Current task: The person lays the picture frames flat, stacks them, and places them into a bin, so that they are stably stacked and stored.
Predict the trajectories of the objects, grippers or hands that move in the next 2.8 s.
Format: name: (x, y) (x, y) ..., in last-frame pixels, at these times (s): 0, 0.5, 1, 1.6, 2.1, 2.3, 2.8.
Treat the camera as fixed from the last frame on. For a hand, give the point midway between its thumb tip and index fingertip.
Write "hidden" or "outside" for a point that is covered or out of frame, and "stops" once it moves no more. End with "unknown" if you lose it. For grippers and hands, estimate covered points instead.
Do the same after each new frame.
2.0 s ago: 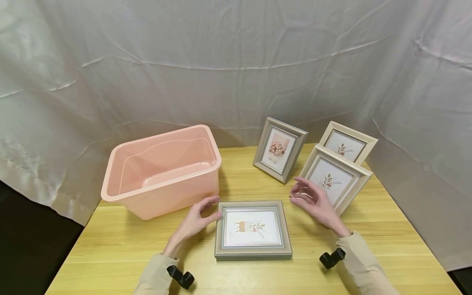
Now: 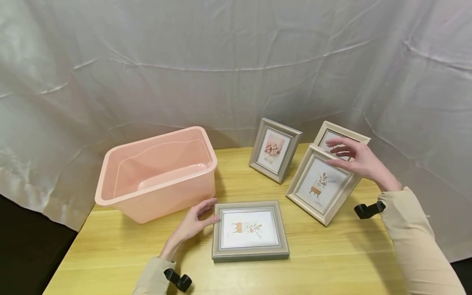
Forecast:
cream picture frame with deer print: (322, 185) (322, 185) (321, 183) (315, 178) (310, 174) stops

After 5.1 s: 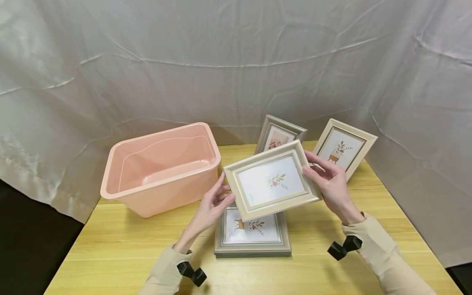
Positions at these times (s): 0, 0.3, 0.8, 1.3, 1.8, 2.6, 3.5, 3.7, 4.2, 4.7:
cream picture frame with deer print: (271, 180) (268, 184) (262, 190) (256, 194) (251, 199) (249, 205) (250, 214) (250, 216) stops
left hand: (230, 183) (227, 182) (222, 184) (217, 183) (212, 185) (213, 190) (218, 198) (219, 200) stops
right hand: (304, 161) (301, 164) (297, 170) (293, 175) (287, 180) (285, 188) (284, 197) (285, 198) (284, 200) (284, 203)

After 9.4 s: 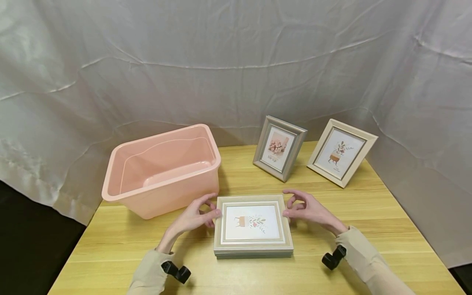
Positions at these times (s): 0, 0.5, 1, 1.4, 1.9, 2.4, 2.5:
right hand: (285, 202) (289, 191) (298, 170) (302, 152) (304, 139) stops

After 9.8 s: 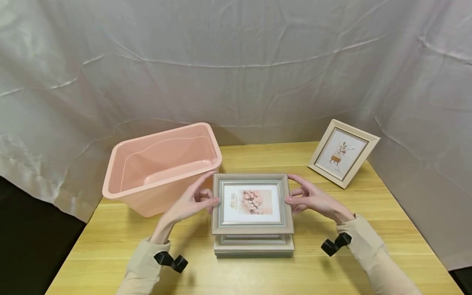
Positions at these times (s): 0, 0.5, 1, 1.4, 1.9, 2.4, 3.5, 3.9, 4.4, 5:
gray picture frame with pink flower print: (251, 203) (251, 208) (252, 211) (253, 212) (253, 215) (253, 217) stops
left hand: (219, 187) (221, 190) (222, 192) (223, 195) (224, 197) (223, 200) stops
right hand: (288, 187) (285, 190) (283, 192) (283, 194) (283, 196) (282, 198) (285, 199) (285, 200) (284, 199) (287, 196)

